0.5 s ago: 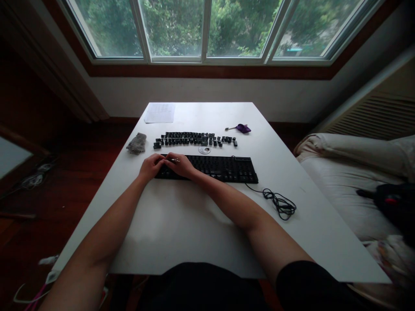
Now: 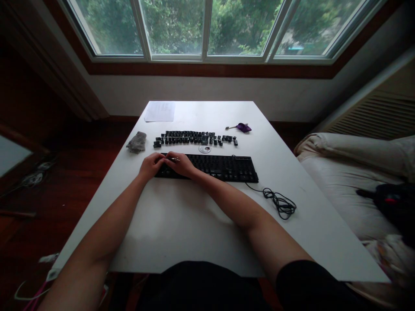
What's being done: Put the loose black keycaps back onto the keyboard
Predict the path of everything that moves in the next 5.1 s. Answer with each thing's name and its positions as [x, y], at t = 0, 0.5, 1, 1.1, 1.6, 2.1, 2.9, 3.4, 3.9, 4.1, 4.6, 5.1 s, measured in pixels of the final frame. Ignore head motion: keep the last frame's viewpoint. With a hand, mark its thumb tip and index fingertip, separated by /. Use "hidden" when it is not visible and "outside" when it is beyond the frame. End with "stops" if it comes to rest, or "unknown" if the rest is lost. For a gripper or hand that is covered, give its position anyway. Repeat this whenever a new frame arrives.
small metal tool: [174, 159] [174, 159] [173, 159] [173, 159] [174, 159] [173, 158] [173, 159] [173, 159] [174, 159] [173, 158] [178, 151] [181, 147]
right hand: [165, 161]/[166, 160] [164, 160]/[165, 160] [165, 161]/[166, 160] [165, 161]/[166, 161] [165, 160]/[166, 160] [165, 160]/[165, 160] [164, 161]/[165, 160] [165, 160]/[165, 160] [165, 160]/[165, 160] [165, 160]/[166, 159] [169, 154]/[169, 155] [177, 148]/[175, 146]

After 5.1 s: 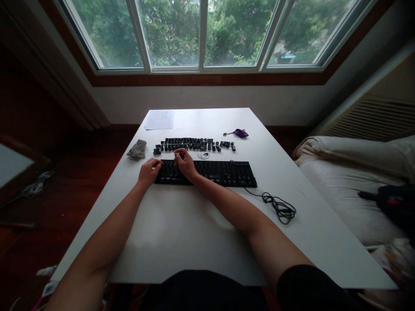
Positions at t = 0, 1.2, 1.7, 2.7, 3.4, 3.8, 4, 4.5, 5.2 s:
small metal tool: [180, 154] [177, 156] [178, 155] [177, 156] stops
left hand: [161, 164]/[163, 164] [168, 177]/[164, 175] [166, 168]/[167, 167] [161, 160]/[161, 153] [168, 159]/[168, 151] [164, 159]/[169, 152] [163, 159]/[168, 154] [165, 160]/[165, 151] [158, 155]/[159, 148]

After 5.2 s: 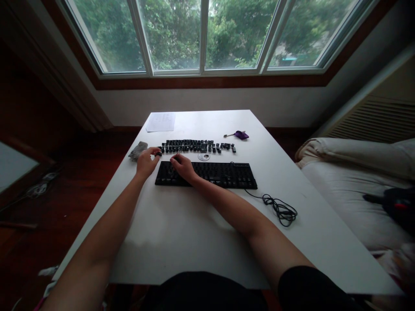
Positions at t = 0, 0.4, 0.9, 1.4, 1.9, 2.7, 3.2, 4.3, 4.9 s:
black keycap: hidden hidden hidden hidden hidden [159, 145] [167, 150] [171, 154] [171, 156]
left hand: [159, 157]/[160, 150] [164, 155]/[168, 151] [165, 156]/[168, 152] [166, 156]/[168, 154] [168, 157]/[169, 156] [156, 138]/[159, 139] [170, 152]/[170, 145] [173, 157]/[171, 152] [170, 158]/[171, 156]

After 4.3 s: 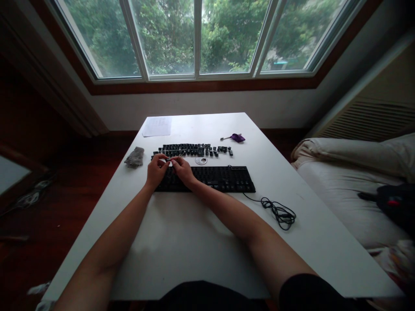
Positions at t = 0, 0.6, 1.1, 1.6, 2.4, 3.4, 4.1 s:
black keycap: [167, 160] [167, 161] [167, 161] [167, 160] [164, 163] [158, 159] [157, 158]
left hand: [169, 163]/[166, 158] [166, 163]/[166, 162] [168, 163]/[168, 158] [168, 163]/[169, 158] [166, 164]/[167, 160] [161, 160]/[162, 158] [159, 159]/[160, 157]

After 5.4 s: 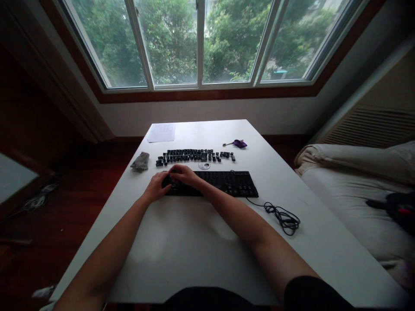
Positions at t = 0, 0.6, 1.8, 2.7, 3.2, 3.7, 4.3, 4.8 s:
small metal tool: [174, 172] [174, 177] [179, 171] [181, 166] [180, 169] [179, 168] [176, 174] [174, 179]
left hand: [171, 185]/[172, 173] [171, 187]/[174, 177] [171, 187]/[174, 185] [171, 181]/[171, 178] [169, 181]/[171, 178] [166, 179]/[168, 176] stops
right hand: [171, 176]/[169, 174] [171, 181]/[170, 181] [175, 172]/[176, 176] [179, 165]/[178, 170] [176, 167]/[177, 173] [175, 168]/[175, 171] [171, 175]/[168, 175] [169, 180]/[166, 178]

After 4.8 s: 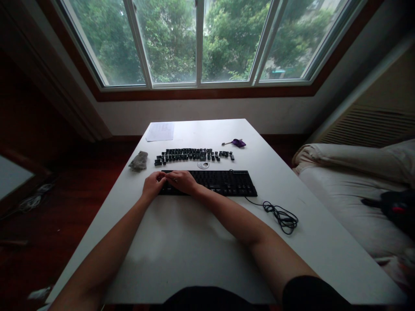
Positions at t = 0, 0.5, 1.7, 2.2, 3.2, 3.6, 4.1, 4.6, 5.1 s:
small metal tool: [173, 178] [173, 177] [172, 174] [175, 169] stops
left hand: [166, 178]/[166, 176] [166, 178]/[166, 176] [162, 172]/[160, 168] [165, 176]/[164, 171] stops
right hand: [168, 180]/[165, 178] [168, 179]/[165, 176] [169, 176]/[163, 171] [174, 170]/[170, 168] stops

